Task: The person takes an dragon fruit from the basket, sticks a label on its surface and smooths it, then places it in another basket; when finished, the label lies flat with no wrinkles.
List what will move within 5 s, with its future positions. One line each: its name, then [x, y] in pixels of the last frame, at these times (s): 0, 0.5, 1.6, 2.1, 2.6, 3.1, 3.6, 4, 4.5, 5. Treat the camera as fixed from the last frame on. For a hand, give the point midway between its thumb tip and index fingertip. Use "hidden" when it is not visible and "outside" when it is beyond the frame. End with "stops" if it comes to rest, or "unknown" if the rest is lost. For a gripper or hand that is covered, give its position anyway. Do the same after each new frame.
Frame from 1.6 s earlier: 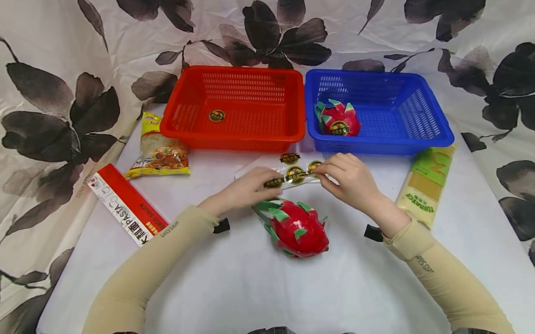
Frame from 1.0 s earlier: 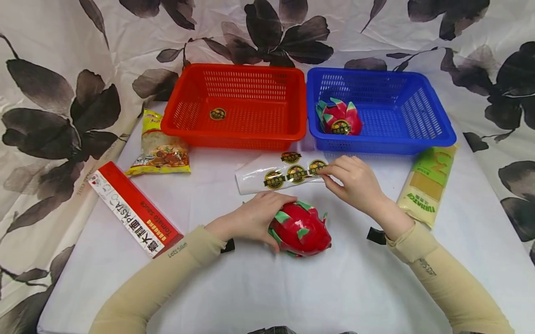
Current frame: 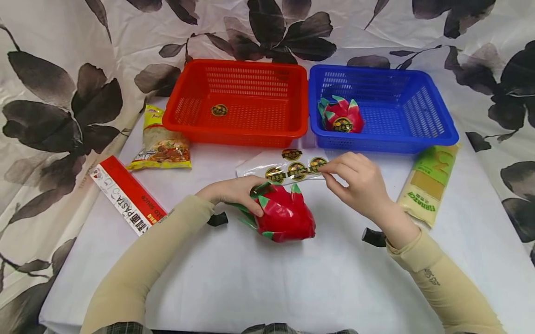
red dragon fruit with green tips: [283, 213] [277, 205] [277, 206] [282, 211] [288, 211] [303, 179] [301, 174] [296, 174] stops
round black and gold label: [305, 173] [288, 192] [289, 213] [294, 226] [299, 229] [307, 198] [303, 191] [299, 192] stops
left hand: [265, 204] [260, 195] [263, 196] [268, 200] [271, 197] [263, 151] [272, 172] [278, 173] stops
right hand: [314, 170] [296, 190] [294, 184] [281, 190] [286, 193] [309, 168] [310, 162] [305, 164] [300, 170] [300, 170]

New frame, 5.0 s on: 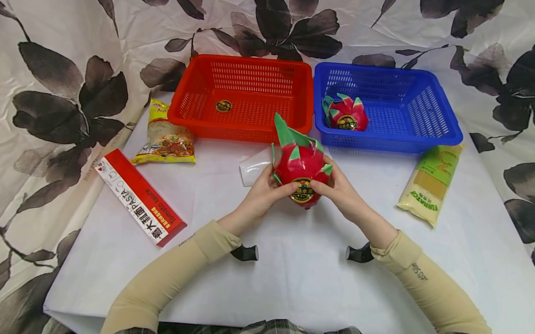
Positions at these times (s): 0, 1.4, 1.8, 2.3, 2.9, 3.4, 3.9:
right hand: [304, 167] [302, 165] [300, 170] [301, 171] [297, 180] stops

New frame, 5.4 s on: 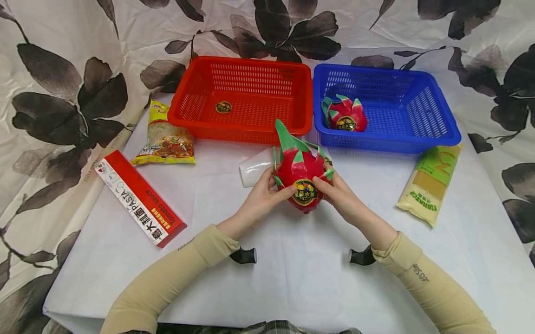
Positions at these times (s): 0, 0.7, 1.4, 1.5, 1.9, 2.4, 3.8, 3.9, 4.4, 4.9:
red dragon fruit with green tips: [303, 175] [302, 176] [307, 174] [307, 173] [313, 172] [326, 165] [397, 139] [400, 139] [411, 139] [420, 134]
round black and gold label: [304, 192] [304, 193] [308, 190] [309, 190] [317, 192] [325, 189] [388, 161] [391, 161] [401, 160] [410, 156]
left hand: [282, 175] [282, 177] [286, 177] [287, 177] [292, 181] [295, 178] [321, 154] [322, 152] [331, 145] [335, 140]
right hand: [306, 168] [305, 169] [305, 164] [305, 164] [310, 163] [322, 160] [393, 130] [396, 129] [406, 128] [416, 122]

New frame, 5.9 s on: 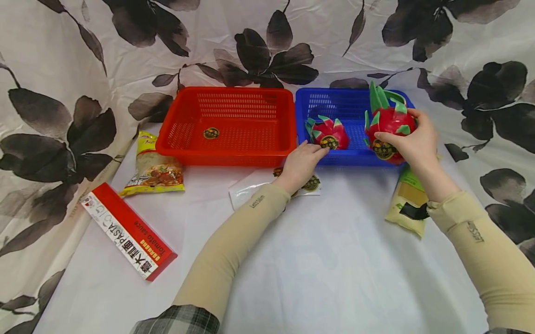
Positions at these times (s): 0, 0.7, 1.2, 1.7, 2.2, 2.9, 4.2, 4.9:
red dragon fruit with green tips: [390, 131] [387, 122] [384, 121] [381, 122] [377, 122] [375, 128] [370, 131] [367, 133]
round black and gold label: [384, 148] [381, 137] [376, 136] [374, 136] [369, 137] [367, 141] [365, 145] [363, 147]
right hand: [383, 119] [381, 108] [376, 108] [374, 109] [369, 112] [366, 119] [362, 125] [358, 128]

